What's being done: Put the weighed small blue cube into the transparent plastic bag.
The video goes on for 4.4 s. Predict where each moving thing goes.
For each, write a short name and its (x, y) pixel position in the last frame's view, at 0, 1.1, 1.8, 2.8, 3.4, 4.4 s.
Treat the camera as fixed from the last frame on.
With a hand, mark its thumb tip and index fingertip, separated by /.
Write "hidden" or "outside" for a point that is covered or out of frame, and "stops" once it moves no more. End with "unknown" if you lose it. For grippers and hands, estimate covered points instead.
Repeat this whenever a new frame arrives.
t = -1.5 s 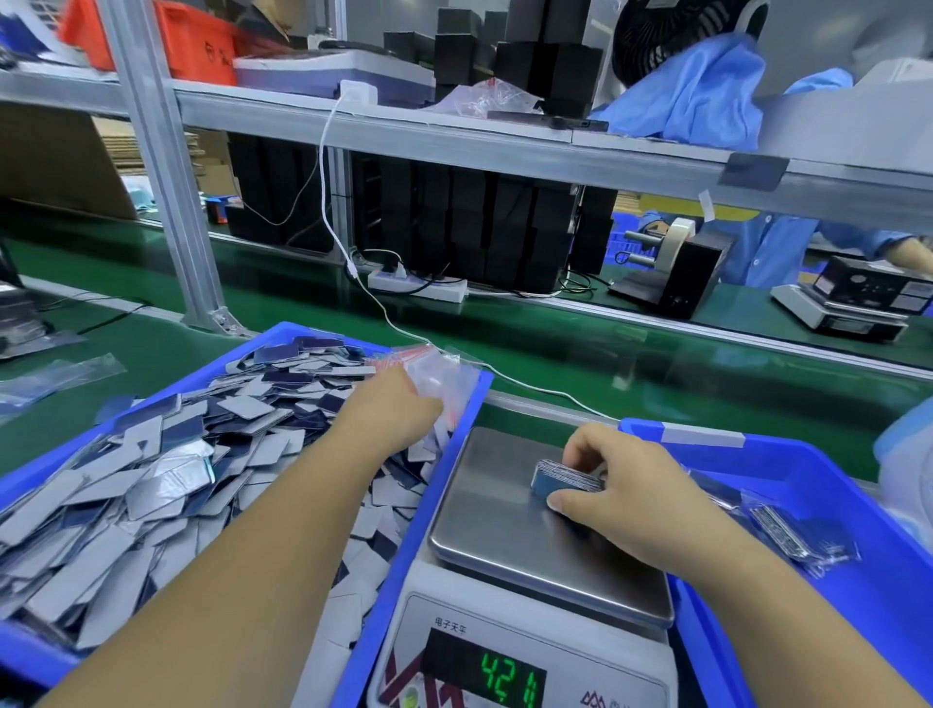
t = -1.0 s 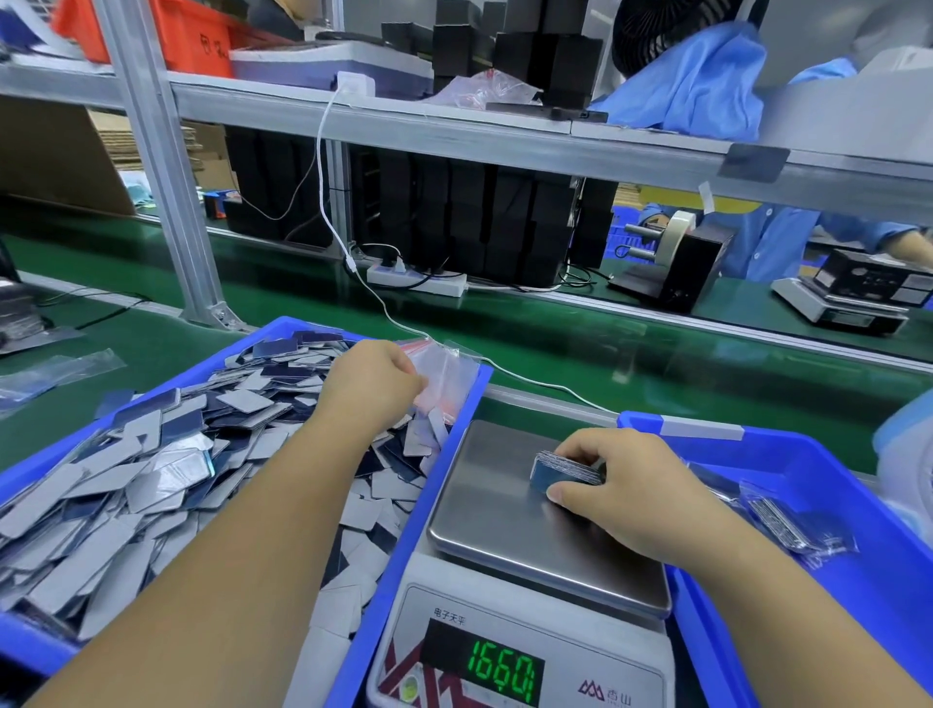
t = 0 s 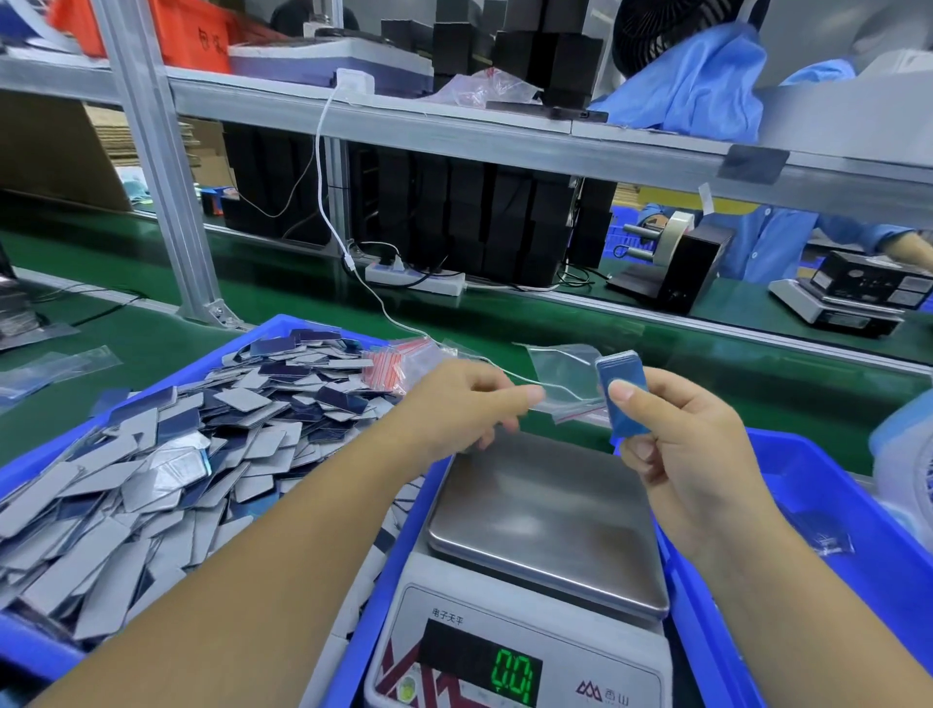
stack of small blue plates: (624, 391) (562, 470) (575, 428) (584, 400) (563, 427) (527, 372)
small clear zip bag: (566, 382) (484, 380) (498, 377) (530, 373) (519, 365) (514, 355)
left hand: (542, 387)/(523, 413) (534, 376)/(531, 401) (526, 376)/(538, 392) (556, 393)/(566, 392) (564, 407)/(576, 399) (563, 399)/(560, 393)
right hand: (610, 391)/(600, 382) (553, 481)/(542, 460) (568, 436)/(565, 424) (565, 411)/(575, 384) (548, 442)/(565, 409) (560, 421)/(573, 407)

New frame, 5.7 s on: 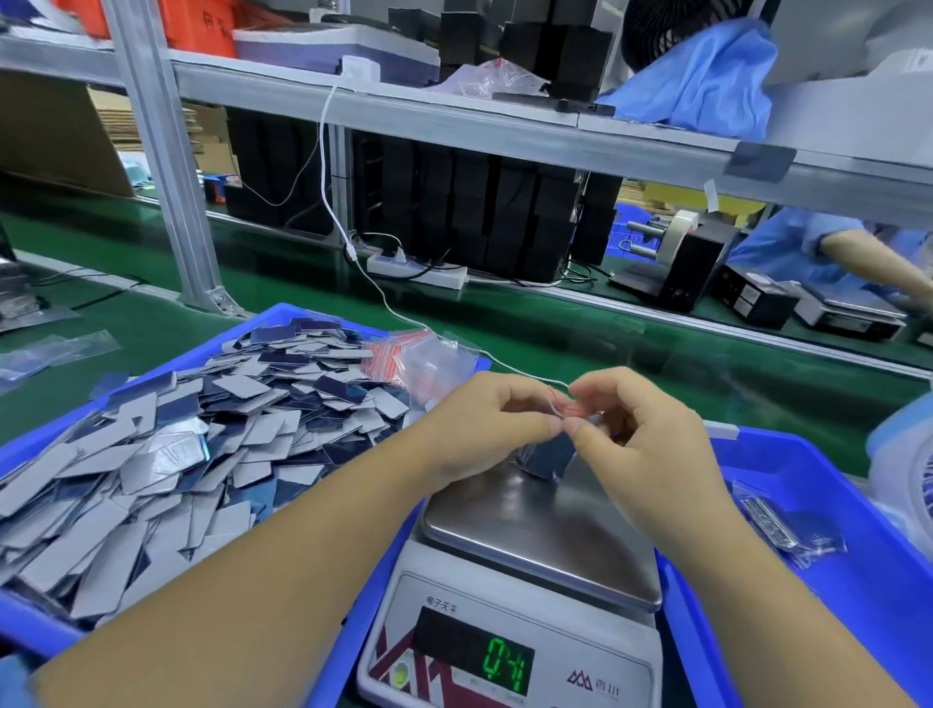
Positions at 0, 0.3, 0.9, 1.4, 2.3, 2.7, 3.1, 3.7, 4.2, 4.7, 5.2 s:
stack of small blue plates: (545, 454) (550, 450) (551, 448) (554, 456) (552, 463) (553, 462) (629, 415) (563, 474) (565, 481) (658, 462) (636, 456)
small clear zip bag: (545, 444) (552, 440) (552, 437) (556, 442) (552, 453) (555, 449) (625, 406) (562, 461) (565, 470) (655, 457) (664, 478)
left hand: (550, 426)/(572, 416) (551, 409)/(564, 411) (549, 407)/(543, 406) (551, 409)/(549, 406) (561, 422)/(559, 421) (547, 418)/(550, 418) (486, 359)/(496, 368) (551, 424)/(548, 438) (559, 427)/(553, 443) (536, 403)/(540, 423) (532, 404)/(536, 426)
right hand: (569, 423)/(565, 402) (587, 411)/(589, 387) (584, 404)/(601, 387) (578, 408)/(590, 390) (564, 418)/(582, 391) (567, 420)/(588, 404) (628, 395)/(651, 388) (590, 439)/(595, 422) (559, 451)/(564, 430) (656, 423)/(648, 431) (698, 495)/(690, 509)

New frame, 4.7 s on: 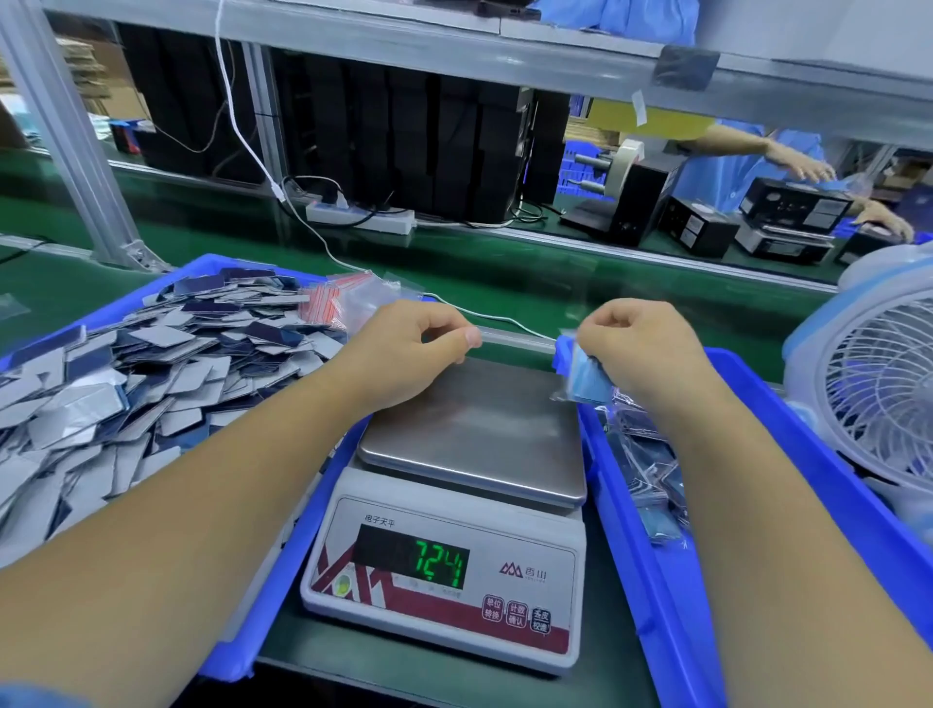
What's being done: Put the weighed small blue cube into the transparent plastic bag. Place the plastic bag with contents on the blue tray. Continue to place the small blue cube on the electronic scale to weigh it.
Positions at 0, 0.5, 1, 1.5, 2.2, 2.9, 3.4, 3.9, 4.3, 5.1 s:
stack of small blue plates: (588, 375) (566, 371) (543, 366) (522, 404) (526, 401) hidden hidden hidden hidden hidden
small clear zip bag: (585, 371) (598, 393) (542, 362) (521, 399) (523, 398) hidden hidden hidden hidden hidden
left hand: (469, 328)/(475, 348) (466, 329)/(471, 351) (465, 328)/(473, 347) (468, 332)/(473, 349) (468, 332)/(473, 350) (394, 279)/(409, 297) (246, 363)/(260, 359) (306, 371)/(293, 313) (282, 340)/(271, 335) (280, 313)/(254, 314)
right hand: (585, 338)/(577, 346) (628, 405)/(622, 419) (554, 328)/(551, 338) (522, 361)/(530, 369) (490, 431)/(503, 354) (582, 384)/(621, 414) (523, 366)/(528, 381) (501, 378)/(498, 382) stops

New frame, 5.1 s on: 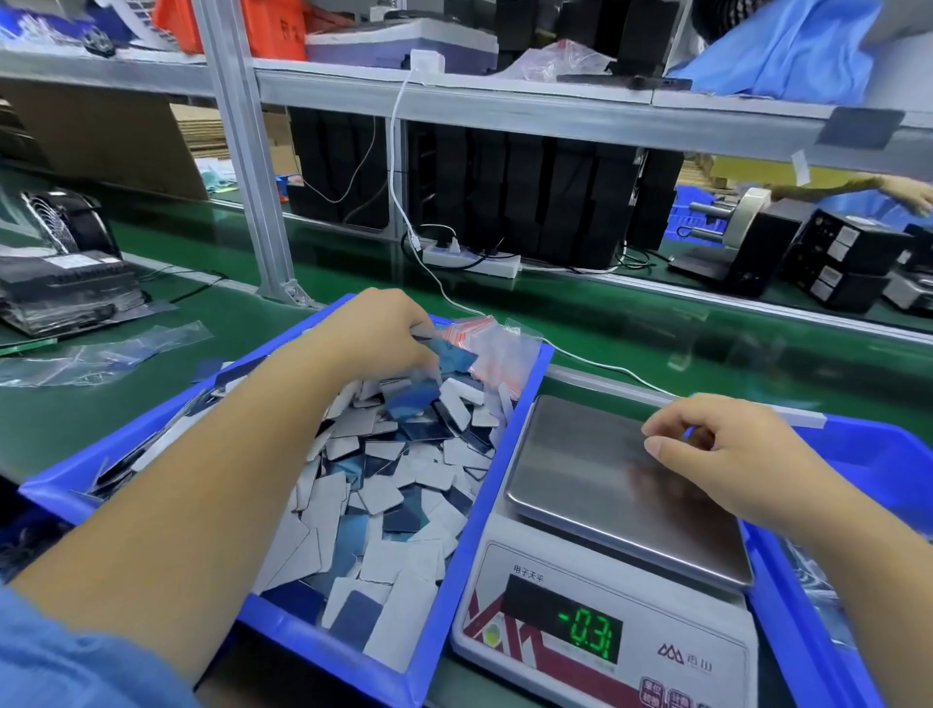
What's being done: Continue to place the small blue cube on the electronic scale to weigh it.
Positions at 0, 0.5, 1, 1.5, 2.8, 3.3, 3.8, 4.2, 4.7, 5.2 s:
bunch of blue and white plates: (437, 359) (431, 318) (445, 306) (670, 453) (662, 497) stops
few white-backed blue plates: hidden hidden hidden hidden hidden hidden (497, 411) (501, 381) (640, 472) (640, 484)
left hand: (428, 356)/(407, 356) (436, 300)/(411, 312) (440, 288)/(434, 297) (652, 424)/(629, 415) (446, 413)/(443, 397) (459, 429)/(467, 391) (480, 397)/(473, 390) (481, 381)/(485, 363) (613, 449)/(622, 436) (579, 412)/(580, 398)
right hand: (648, 439)/(647, 447) (647, 439)/(646, 448) (645, 437)/(643, 448) (683, 360)/(678, 363) (677, 418)/(678, 438) (677, 424)/(680, 442) (677, 423)/(677, 442) (678, 424)/(680, 444) (685, 421)/(685, 438) (674, 431)/(677, 445)

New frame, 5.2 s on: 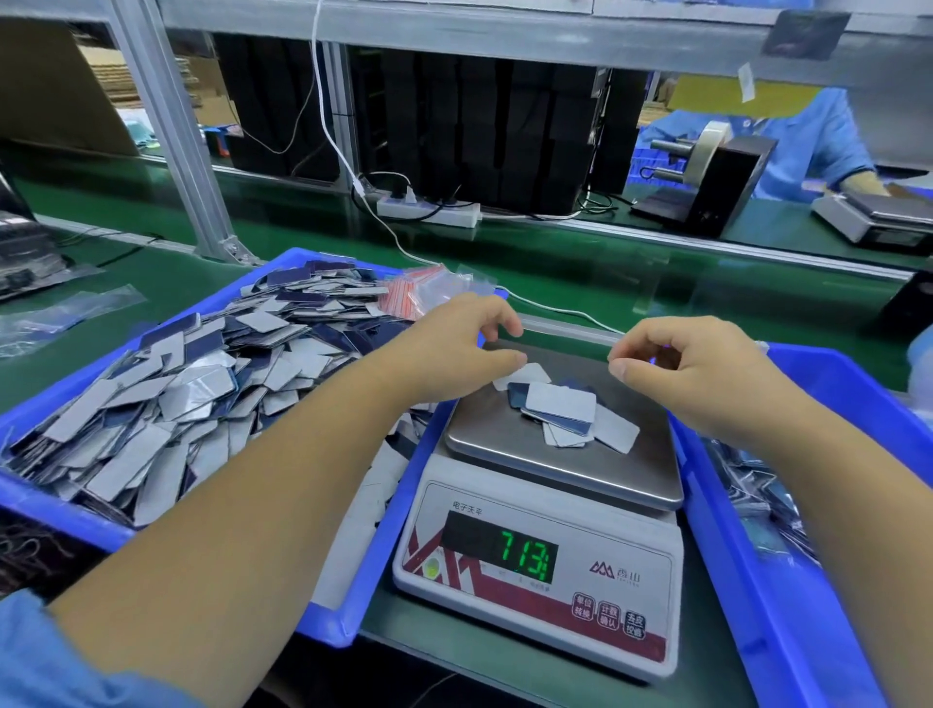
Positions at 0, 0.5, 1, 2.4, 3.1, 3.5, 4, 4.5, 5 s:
bunch of blue and white plates: (574, 423) (574, 423) (574, 423) (574, 423) (574, 423) (571, 409) (571, 405) (566, 394) (593, 359)
single blue plate: hidden hidden hidden hidden hidden hidden (525, 399) (527, 394) (520, 322)
left hand: (522, 350)/(523, 336) (491, 348)/(479, 349) (427, 388)/(401, 378) (520, 375)/(559, 380) (517, 363)/(505, 357) (523, 367)/(510, 378) (516, 401)/(520, 374) (523, 408)/(534, 370) (497, 319)/(510, 313)
right hand: (614, 362)/(615, 375) (572, 369)/(586, 370) (584, 365)/(593, 360) (584, 372)/(587, 374) (567, 390)/(597, 378) (554, 409)/(595, 399) (552, 415)/(588, 389) (555, 417)/(581, 382) (585, 380)/(587, 350)

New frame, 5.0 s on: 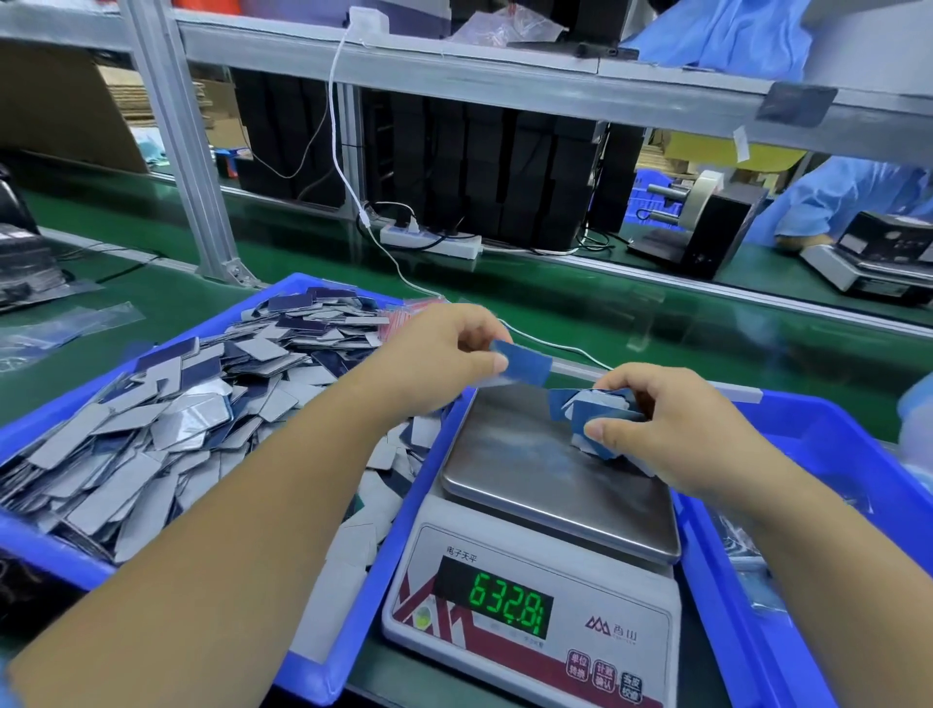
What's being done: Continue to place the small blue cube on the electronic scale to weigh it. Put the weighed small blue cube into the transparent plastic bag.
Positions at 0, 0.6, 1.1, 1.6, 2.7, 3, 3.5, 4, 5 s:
bunch of blue and white plates: (598, 419) (573, 417) (578, 420) (582, 419) (584, 432) (583, 425) (584, 424) (592, 424) (586, 401)
single blue plate: (520, 363) (539, 409) hidden hidden hidden hidden hidden hidden hidden
left hand: (498, 359)/(510, 354) (520, 409)/(569, 391) (555, 431)/(600, 358) (555, 430)/(597, 336) (555, 430)/(596, 363) (561, 423)/(592, 359) (552, 424)/(583, 339) (575, 420)/(605, 333) (421, 322)/(432, 315)
right hand: (583, 424)/(586, 396) (564, 437)/(567, 407) (552, 443)/(556, 396) (567, 444)/(563, 375) (626, 444)/(616, 422) (575, 446)/(556, 396) (572, 435)/(547, 393) (562, 435)/(546, 423) (573, 413)/(573, 411)

